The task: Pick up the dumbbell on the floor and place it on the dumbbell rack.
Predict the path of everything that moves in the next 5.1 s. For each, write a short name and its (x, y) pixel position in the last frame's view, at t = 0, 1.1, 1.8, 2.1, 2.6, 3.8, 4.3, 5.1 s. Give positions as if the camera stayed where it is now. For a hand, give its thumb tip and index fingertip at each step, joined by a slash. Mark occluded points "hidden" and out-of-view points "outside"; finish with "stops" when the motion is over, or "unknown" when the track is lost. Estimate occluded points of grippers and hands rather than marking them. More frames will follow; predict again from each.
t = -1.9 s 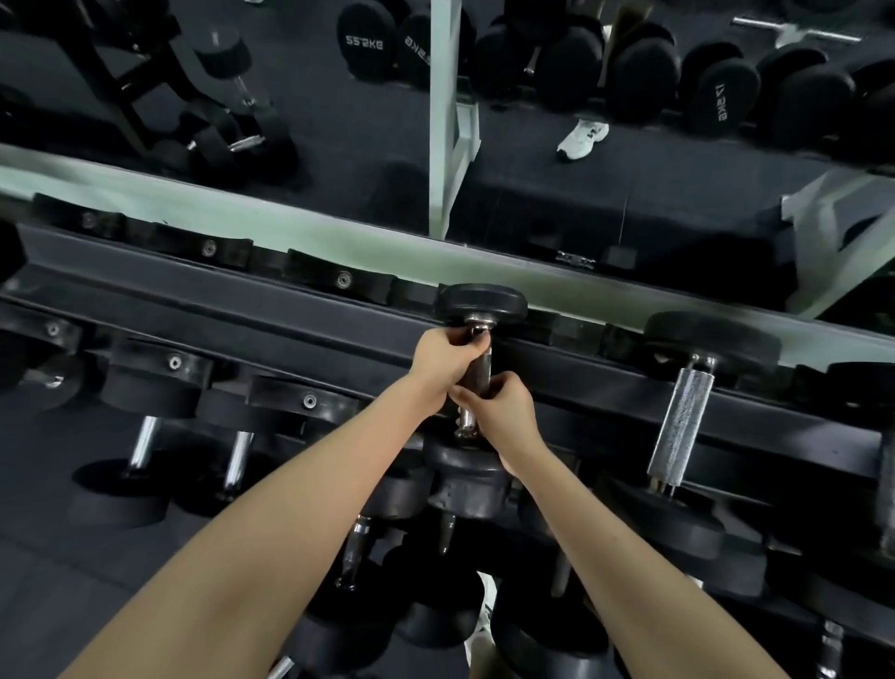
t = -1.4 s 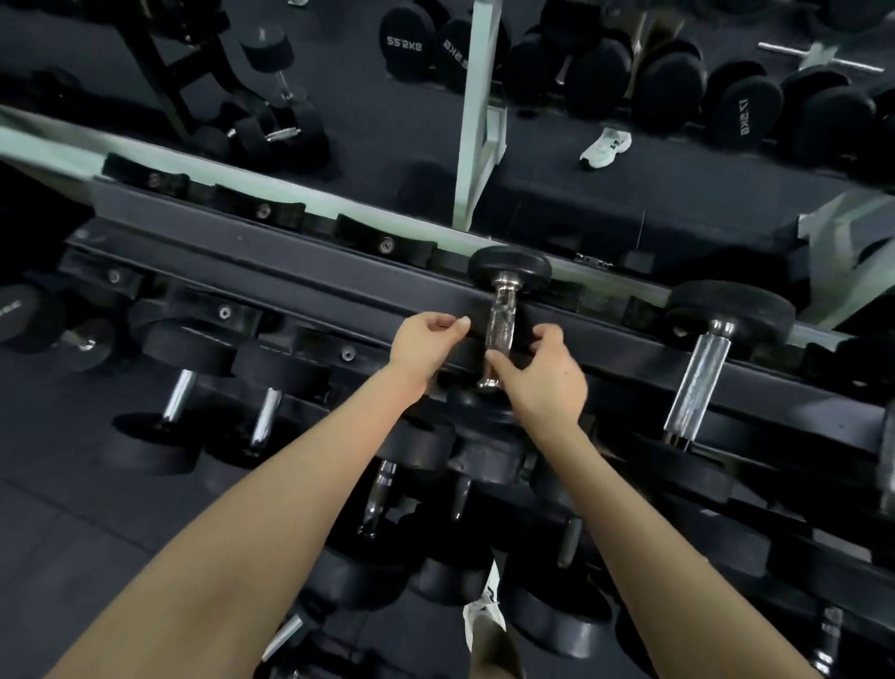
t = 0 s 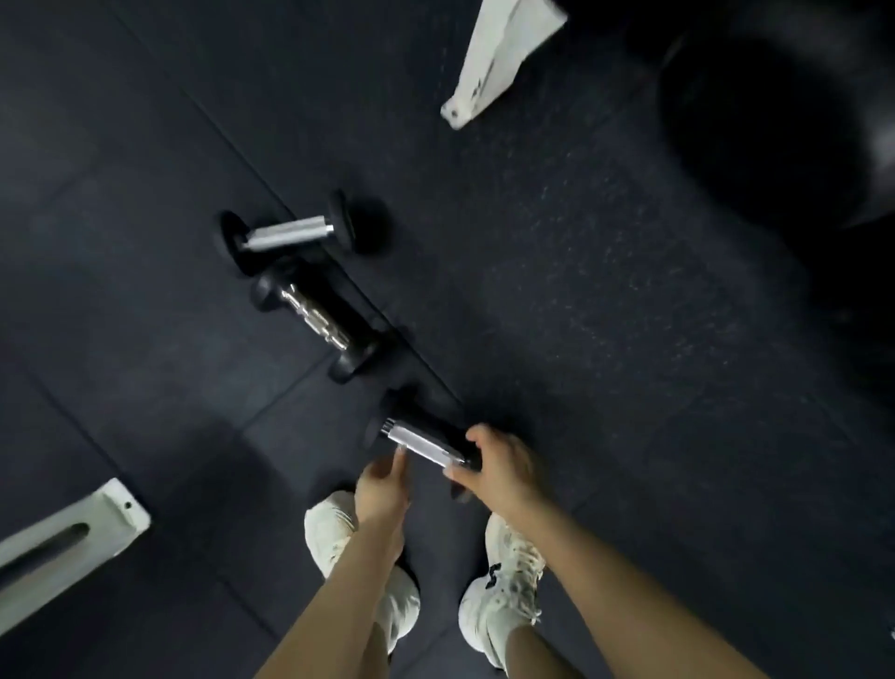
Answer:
thin-plated black dumbbell with straight handle: (422, 444) (465, 502) hidden hidden hidden hidden hidden hidden
left hand: (404, 445)/(407, 475) (445, 441)/(451, 466) unknown
right hand: (443, 467)/(466, 435) (467, 557)/(493, 514) unknown

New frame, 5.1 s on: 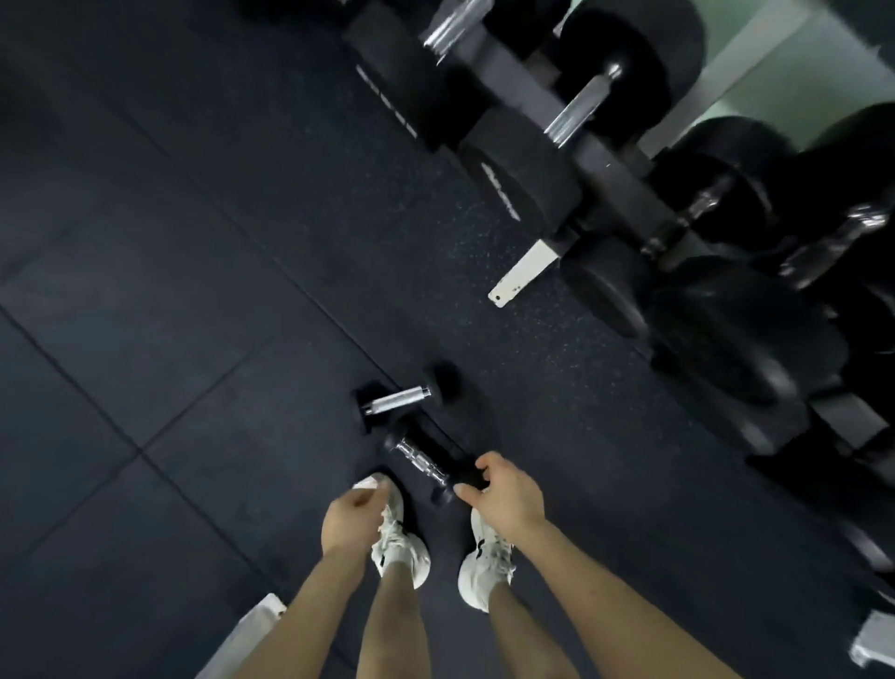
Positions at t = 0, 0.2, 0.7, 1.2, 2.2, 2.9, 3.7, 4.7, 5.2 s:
small black dumbbell with contoured chrome handle: (421, 461) (421, 461) (419, 461) (427, 469) outside outside outside hidden hidden
left hand: (389, 485)/(387, 516) (397, 472)/(403, 488) (410, 446)/(415, 447) (421, 447)/(422, 450) outside outside outside (332, 375)/(334, 389) (375, 410)/(384, 421)
right hand: (453, 484)/(475, 462) (436, 473)/(454, 453) (418, 472)/(432, 467) (429, 483)/(442, 489) outside outside outside (424, 385)/(443, 353) (416, 403)/(426, 384)

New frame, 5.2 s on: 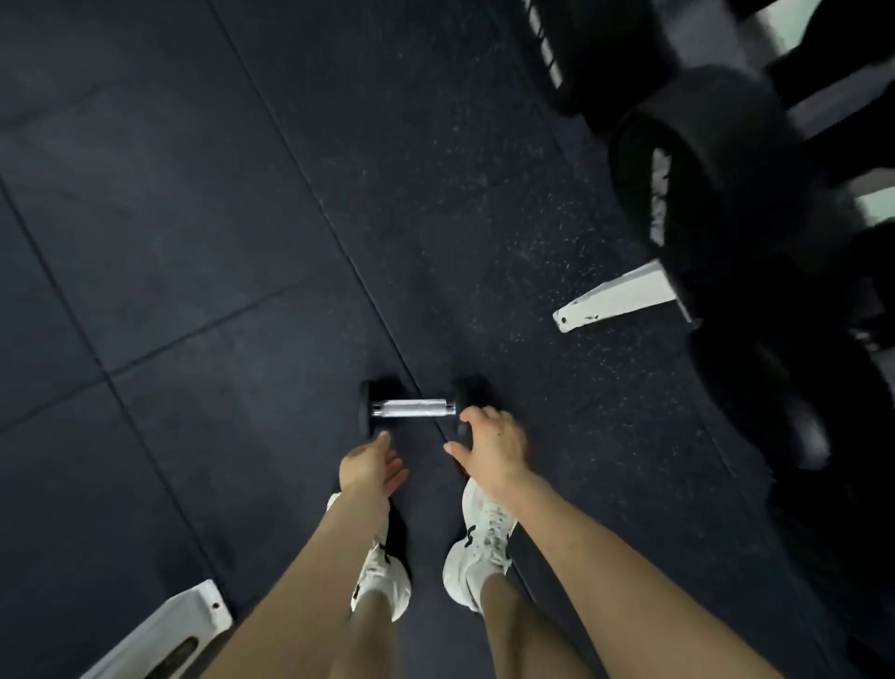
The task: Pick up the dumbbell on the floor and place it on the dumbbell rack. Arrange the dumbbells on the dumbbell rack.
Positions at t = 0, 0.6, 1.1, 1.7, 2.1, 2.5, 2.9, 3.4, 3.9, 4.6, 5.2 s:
thin-plated black dumbbell with straight handle: (413, 407) (409, 408) (400, 425) hidden hidden hidden hidden hidden hidden hidden hidden
left hand: (392, 433)/(397, 445) (398, 395)/(408, 401) (387, 403)/(392, 411) unknown
right hand: (446, 440)/(463, 417) (422, 414)/(435, 398) (413, 443)/(435, 430) unknown

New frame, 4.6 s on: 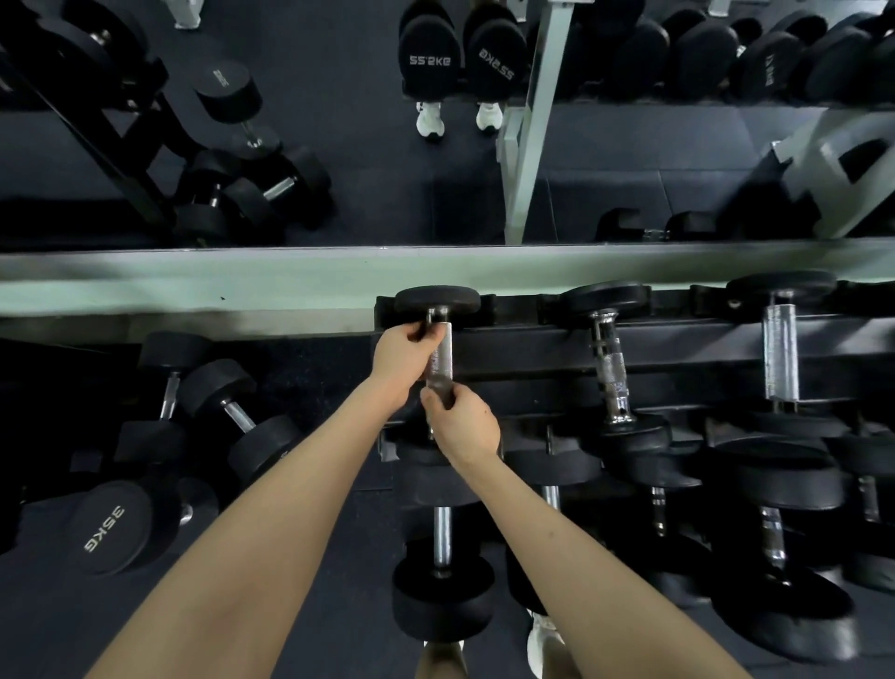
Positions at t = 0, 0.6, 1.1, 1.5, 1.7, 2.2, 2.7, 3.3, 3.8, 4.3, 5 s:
left hand: (440, 325)/(438, 326) (563, 315)/(557, 340) (614, 286)/(598, 294) (608, 288)/(588, 294) (608, 290)/(586, 296) (597, 297)/(583, 299) (770, 399)/(746, 409) (767, 431)/(767, 426) (775, 426)/(765, 417) (864, 390)/(847, 393) outside
right hand: (425, 386)/(434, 395) (652, 403)/(653, 411) (643, 420)/(637, 418) (640, 419)/(633, 422) (642, 419)/(638, 424) (752, 416)/(735, 429) (812, 344)/(800, 331) (761, 363)/(749, 330) (766, 357)/(757, 329) outside outside

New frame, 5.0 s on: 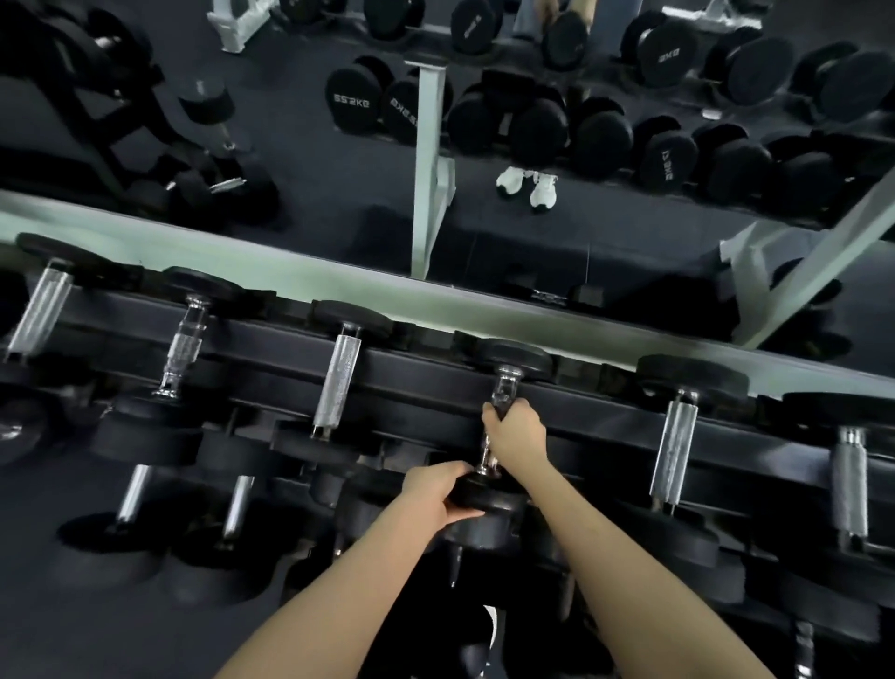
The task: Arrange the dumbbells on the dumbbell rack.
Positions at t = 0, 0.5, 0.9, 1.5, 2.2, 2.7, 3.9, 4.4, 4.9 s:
left hand: (478, 473)/(469, 474) (476, 463)/(466, 471) (458, 456)/(449, 473) (662, 490)/(632, 487) (659, 515)/(652, 519) (664, 511)/(648, 508) (870, 463)/(843, 449) (871, 465)/(867, 454) (881, 459)/(836, 455)
right hand: (486, 402)/(503, 414) (479, 402)/(505, 413) (675, 475)/(670, 483) (670, 426)/(680, 417) (651, 429)/(653, 415) (708, 449)/(711, 432) (890, 605)/(851, 546) (887, 602)/(857, 549) outside

